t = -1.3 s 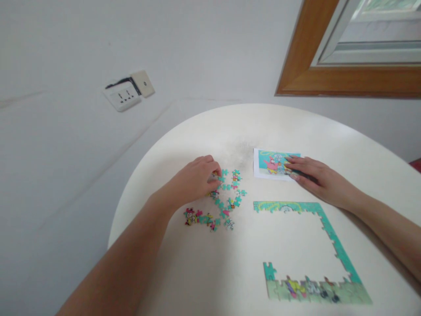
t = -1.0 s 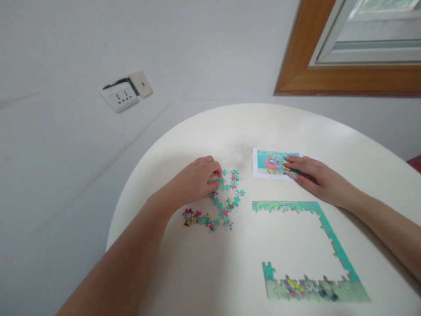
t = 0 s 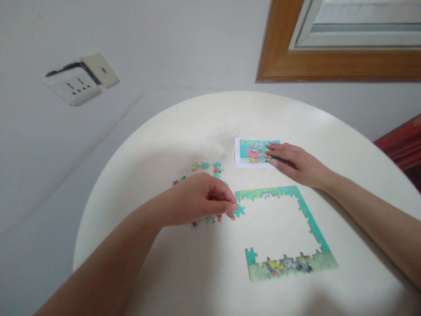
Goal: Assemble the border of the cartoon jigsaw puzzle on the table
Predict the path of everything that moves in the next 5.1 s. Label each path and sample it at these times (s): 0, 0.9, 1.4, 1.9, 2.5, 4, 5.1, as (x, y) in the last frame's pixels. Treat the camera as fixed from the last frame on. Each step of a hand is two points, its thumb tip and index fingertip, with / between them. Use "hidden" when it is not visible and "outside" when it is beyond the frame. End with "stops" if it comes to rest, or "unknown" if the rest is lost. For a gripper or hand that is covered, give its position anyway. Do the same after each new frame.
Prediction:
teal jigsaw piece: (239, 211) (247, 230) (251, 242) (250, 235) (201, 180) (207, 186) (193, 191)

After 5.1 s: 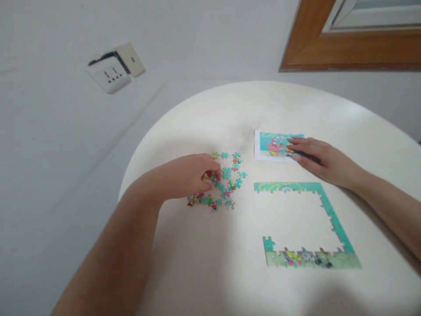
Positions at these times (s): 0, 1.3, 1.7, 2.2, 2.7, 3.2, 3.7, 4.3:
left hand: (205, 186)/(215, 185) (194, 172)/(199, 166) (191, 173)/(201, 168) (193, 169)/(201, 167) (219, 158)/(222, 151) (218, 159)/(221, 155) (218, 156)/(221, 154) (218, 159)/(226, 157)

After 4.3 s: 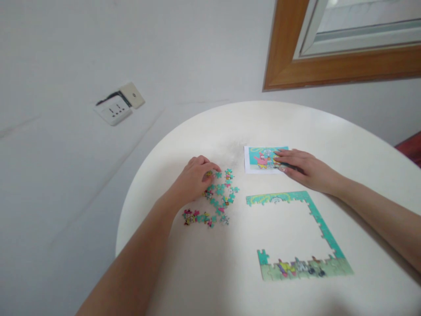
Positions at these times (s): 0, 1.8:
left hand: (212, 176)/(220, 173) (212, 164)/(216, 159)

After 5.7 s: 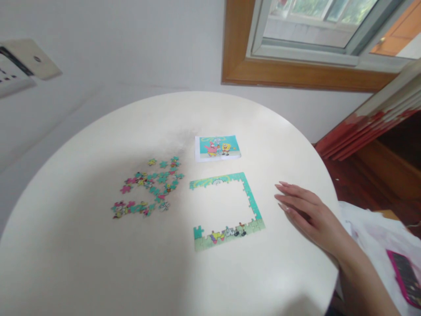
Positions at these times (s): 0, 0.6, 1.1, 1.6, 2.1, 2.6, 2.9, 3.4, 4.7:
right hand: (287, 208)/(276, 198) (287, 194)/(274, 190) (256, 184)/(248, 185) (260, 188)/(248, 190) (260, 197)/(245, 199) (258, 194)/(245, 199) (258, 193)/(246, 199) (256, 200)/(256, 200) (259, 185)/(251, 185)

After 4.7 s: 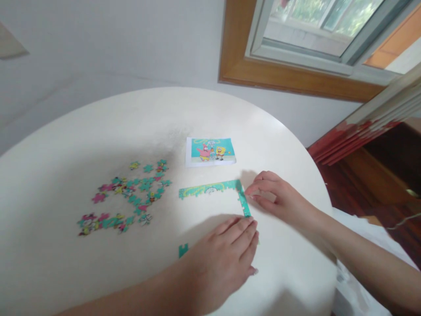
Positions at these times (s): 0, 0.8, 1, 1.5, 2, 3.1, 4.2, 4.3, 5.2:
teal jigsaw edge piece: (243, 199) (243, 199) (243, 199) (242, 199) (242, 196) (244, 198) (242, 199) (242, 199) (186, 227)
left hand: (259, 270)/(258, 234) (228, 210)/(238, 202) (226, 207)/(238, 194) (227, 201)/(241, 193) (228, 204)/(240, 192) (225, 202)/(240, 192) (234, 199)/(238, 201) (234, 200)/(238, 204) (180, 224)/(174, 240)
right hand: (255, 196)/(246, 196) (252, 206)/(247, 203) (252, 205)/(246, 199) (237, 206)/(245, 196) (244, 201)/(245, 197) (242, 203)/(245, 199) (243, 199)/(244, 205) (241, 198)/(243, 205) (225, 189)/(222, 196)

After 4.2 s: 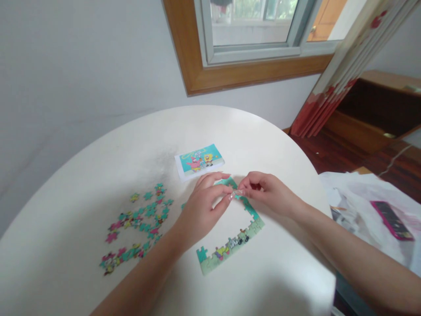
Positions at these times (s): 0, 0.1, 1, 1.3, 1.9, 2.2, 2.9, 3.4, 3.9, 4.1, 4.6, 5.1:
teal jigsaw edge piece: (237, 192) (236, 192) (197, 232) (197, 236) (195, 240) (195, 239) (199, 246) (200, 245) (196, 238) (194, 235) (189, 224) (187, 218)
left hand: (230, 194)/(235, 195) (230, 196)/(235, 197) (191, 231)/(190, 248) (193, 234)/(192, 244) (188, 236)/(189, 241) (189, 235)/(190, 242) (193, 239)/(195, 248) (194, 243)/(196, 246) (189, 236)/(191, 240) (188, 232)/(190, 235) (183, 223)/(184, 226) (179, 221)/(181, 221)
right hand: (237, 192)/(241, 196) (235, 192)/(239, 197) (219, 189)/(221, 196) (232, 179)/(238, 187) (247, 194)/(243, 198) (248, 195)/(245, 199) (236, 208)/(230, 216) (220, 249)/(208, 256) (222, 256)/(210, 260) (221, 257)/(209, 261) (223, 216)/(216, 221) (222, 219)/(215, 225)

